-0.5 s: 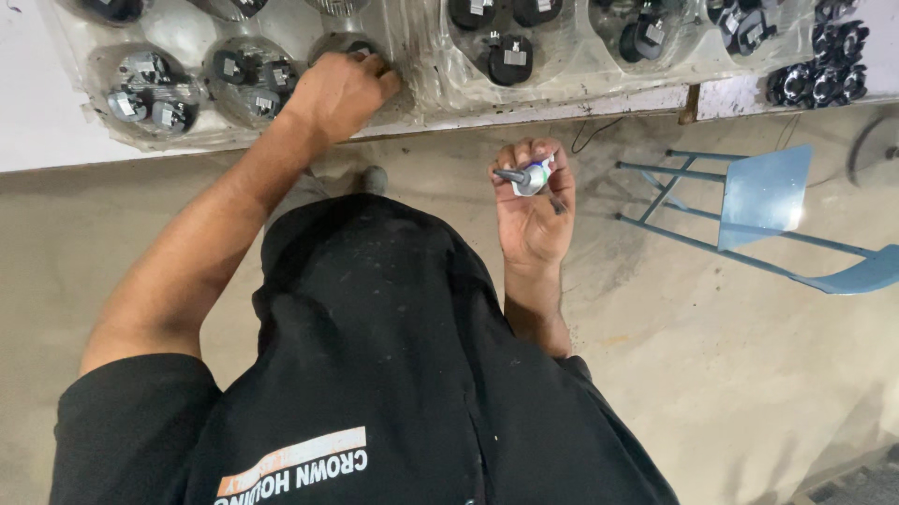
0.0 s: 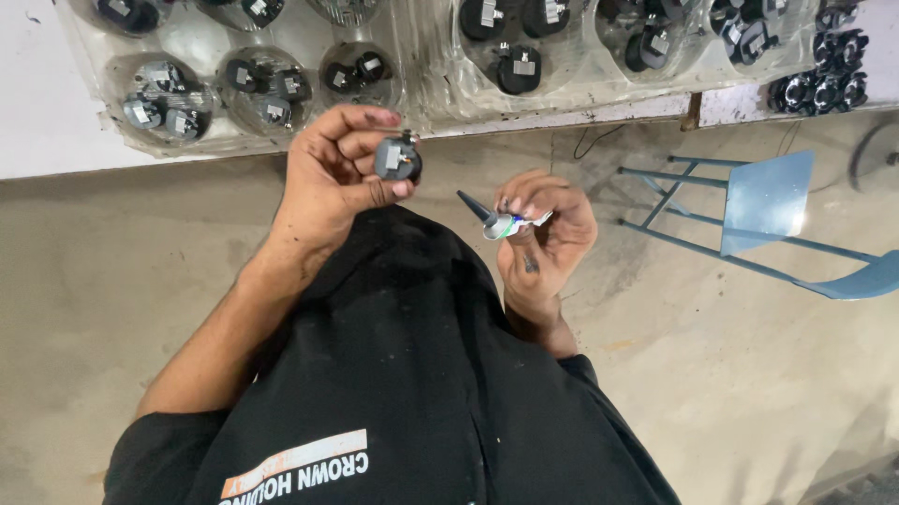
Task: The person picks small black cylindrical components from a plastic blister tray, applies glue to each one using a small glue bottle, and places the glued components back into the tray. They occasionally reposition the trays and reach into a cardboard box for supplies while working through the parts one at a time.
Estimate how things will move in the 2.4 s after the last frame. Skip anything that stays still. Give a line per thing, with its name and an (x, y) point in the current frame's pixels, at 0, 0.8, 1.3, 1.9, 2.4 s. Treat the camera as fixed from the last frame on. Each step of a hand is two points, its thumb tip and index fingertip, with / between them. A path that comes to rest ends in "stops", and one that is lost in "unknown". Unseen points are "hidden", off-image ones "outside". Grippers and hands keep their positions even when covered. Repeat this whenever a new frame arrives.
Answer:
small black cylindrical component: (398, 159) (432, 209) (431, 210) (411, 179) (423, 192)
glue tube with gray nozzle: (504, 223) (488, 232) (487, 240) (491, 241) (488, 256)
left hand: (404, 188)/(386, 126) (416, 222)/(450, 190) (405, 214)/(456, 200) (414, 200)/(417, 153) (407, 207)/(429, 160)
right hand: (510, 217)/(531, 213) (491, 221)/(515, 226) (488, 229)/(511, 231) (485, 245)/(494, 222) (477, 258)/(471, 244)

